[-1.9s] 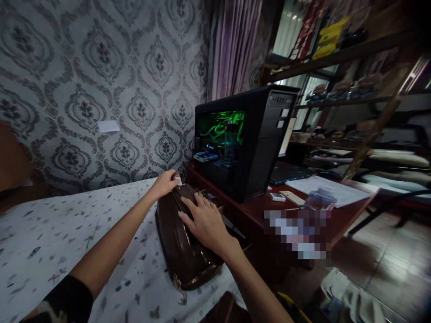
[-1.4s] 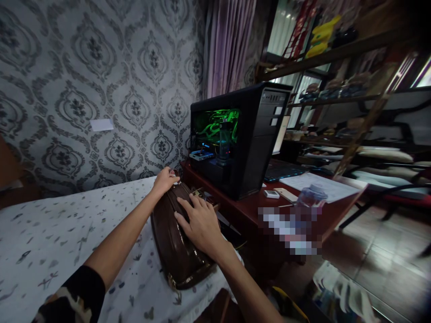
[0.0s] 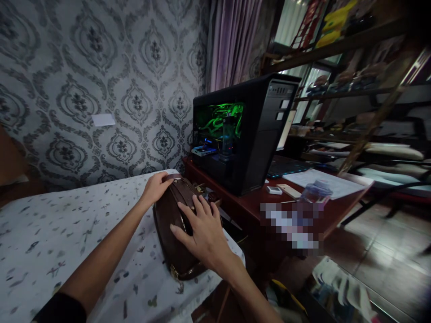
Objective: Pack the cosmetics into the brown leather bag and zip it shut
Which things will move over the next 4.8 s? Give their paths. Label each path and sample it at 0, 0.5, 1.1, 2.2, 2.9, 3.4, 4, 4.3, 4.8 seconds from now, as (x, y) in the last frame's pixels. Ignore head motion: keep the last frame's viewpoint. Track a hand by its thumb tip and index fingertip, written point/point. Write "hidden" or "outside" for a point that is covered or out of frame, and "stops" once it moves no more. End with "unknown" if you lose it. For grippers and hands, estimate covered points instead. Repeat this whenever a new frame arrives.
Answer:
left hand: (172, 179)/(171, 182) (169, 180)/(164, 184) (173, 184)/(166, 190) (183, 176)/(182, 173) (191, 181)/(185, 185) (176, 186)/(170, 188) (178, 191)/(171, 198) (181, 188)/(181, 185) (191, 181)/(191, 183)
right hand: (171, 226)/(178, 204) (172, 224)/(177, 205) (172, 224)/(178, 202) (172, 229)/(185, 203) (171, 229)/(185, 204) (173, 230)/(185, 205) (175, 228)/(184, 205) (182, 229)/(193, 203) (187, 227)/(194, 208)

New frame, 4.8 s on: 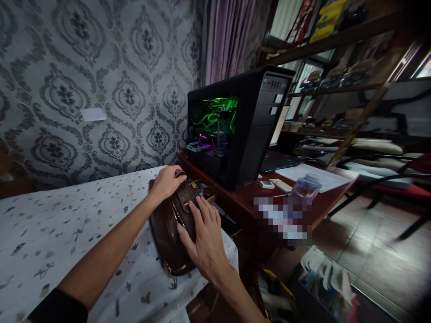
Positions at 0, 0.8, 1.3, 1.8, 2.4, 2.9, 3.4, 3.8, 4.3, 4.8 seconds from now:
left hand: (184, 176)/(185, 179) (177, 191)/(170, 192) (173, 184)/(172, 190) (171, 182)/(172, 187) (174, 185)/(174, 192) (189, 183)/(187, 185) (190, 182)/(185, 187) (194, 186)/(190, 191) (178, 194)/(176, 197) (172, 188)/(173, 192)
right hand: (181, 223)/(187, 204) (183, 230)/(194, 206) (172, 236)/(193, 202) (173, 238)/(194, 202) (173, 237)/(195, 202) (185, 232)/(203, 204) (185, 232)/(198, 207) (184, 233)/(199, 205) (183, 232)/(198, 205) (169, 247)/(193, 205)

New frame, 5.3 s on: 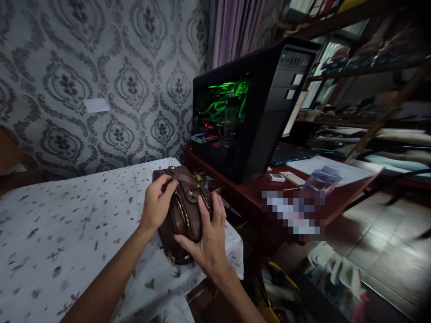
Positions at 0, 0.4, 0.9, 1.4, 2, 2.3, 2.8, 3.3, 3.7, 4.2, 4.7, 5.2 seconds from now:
left hand: (177, 181)/(179, 186) (184, 185)/(185, 185) (198, 176)/(192, 183) (206, 184)/(201, 190) (202, 181)/(195, 189) (204, 181)/(196, 188) (195, 182)/(192, 188) (182, 189)/(173, 200) (183, 194)/(175, 207) (190, 190)/(193, 178) (206, 180)/(202, 185) (207, 185)/(204, 190)
right hand: (173, 232)/(198, 196) (174, 234)/(197, 198) (191, 229)/(215, 204) (188, 228)/(211, 203) (201, 232)/(209, 211) (199, 231)/(210, 210) (201, 235)/(199, 214) (186, 235)/(182, 216) (186, 235)/(181, 217) (190, 239)/(199, 220) (200, 244)/(199, 225) (197, 244)/(200, 226)

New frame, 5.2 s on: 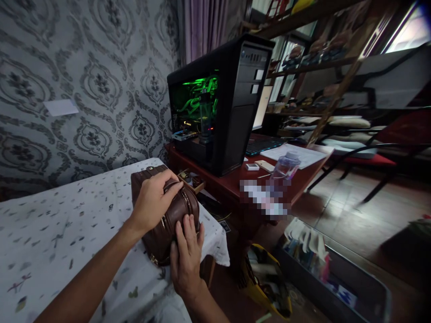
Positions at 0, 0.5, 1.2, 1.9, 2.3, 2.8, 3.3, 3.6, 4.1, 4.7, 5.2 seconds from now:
brown leather bag: (164, 214) (164, 214) (163, 213) (161, 211) (161, 210) (161, 211) (160, 211) (160, 212) (159, 209) stops
left hand: (181, 181)/(179, 187) (183, 184)/(181, 189) (165, 194)/(161, 188) (161, 192)/(157, 199) (161, 195)/(151, 206) (163, 197)/(154, 209) (173, 225)/(177, 216) (175, 241)/(188, 228) (176, 242)/(188, 227) (176, 242)/(188, 229) (179, 241)/(188, 232)
right hand: (179, 242)/(178, 223) (177, 240)/(176, 217) (173, 219)/(169, 203) (173, 222)/(162, 213) (172, 222)/(163, 219) (172, 222)/(163, 218) (185, 225)/(177, 210) (185, 201)/(184, 186) (183, 195)/(177, 195) (189, 196)/(192, 216) (187, 210)/(184, 213)

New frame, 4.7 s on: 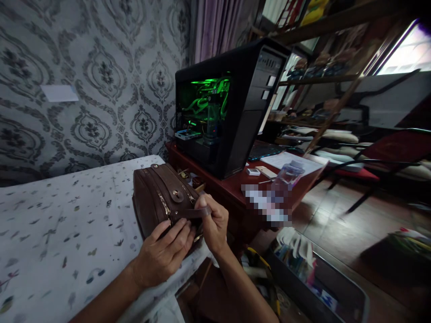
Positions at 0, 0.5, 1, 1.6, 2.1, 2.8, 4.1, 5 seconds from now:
left hand: (184, 246)/(195, 232) (186, 244)/(195, 235) (188, 243)/(192, 241) (185, 249)/(192, 245) (184, 248)/(192, 242) (182, 248)/(195, 232) (188, 238)/(194, 234) (191, 193)/(199, 185)
right hand: (202, 199)/(202, 219) (198, 212)/(194, 216) (191, 214)/(189, 222) (173, 224)/(166, 233) (178, 224)/(172, 231) (191, 189)/(192, 173) (197, 220)/(203, 197) (192, 230)/(193, 226)

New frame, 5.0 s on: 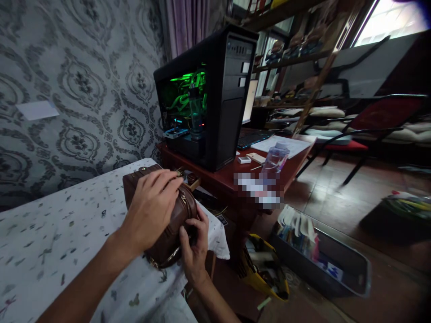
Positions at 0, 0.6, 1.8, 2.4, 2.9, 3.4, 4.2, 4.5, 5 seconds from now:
left hand: (175, 191)/(183, 182) (182, 195)/(179, 200) (174, 223)/(171, 196) (169, 218)/(170, 196) (167, 217)/(169, 196) (169, 228)/(157, 198) (161, 205)/(157, 204) (161, 200)/(156, 208) (159, 204)/(156, 213)
right hand: (185, 227)/(185, 223) (184, 229)/(186, 217) (179, 232)/(187, 216) (195, 219)/(195, 207) (193, 213)/(195, 206) (181, 227)/(184, 216) (178, 230)/(184, 216) (177, 230)/(184, 216) (172, 230)/(183, 217)

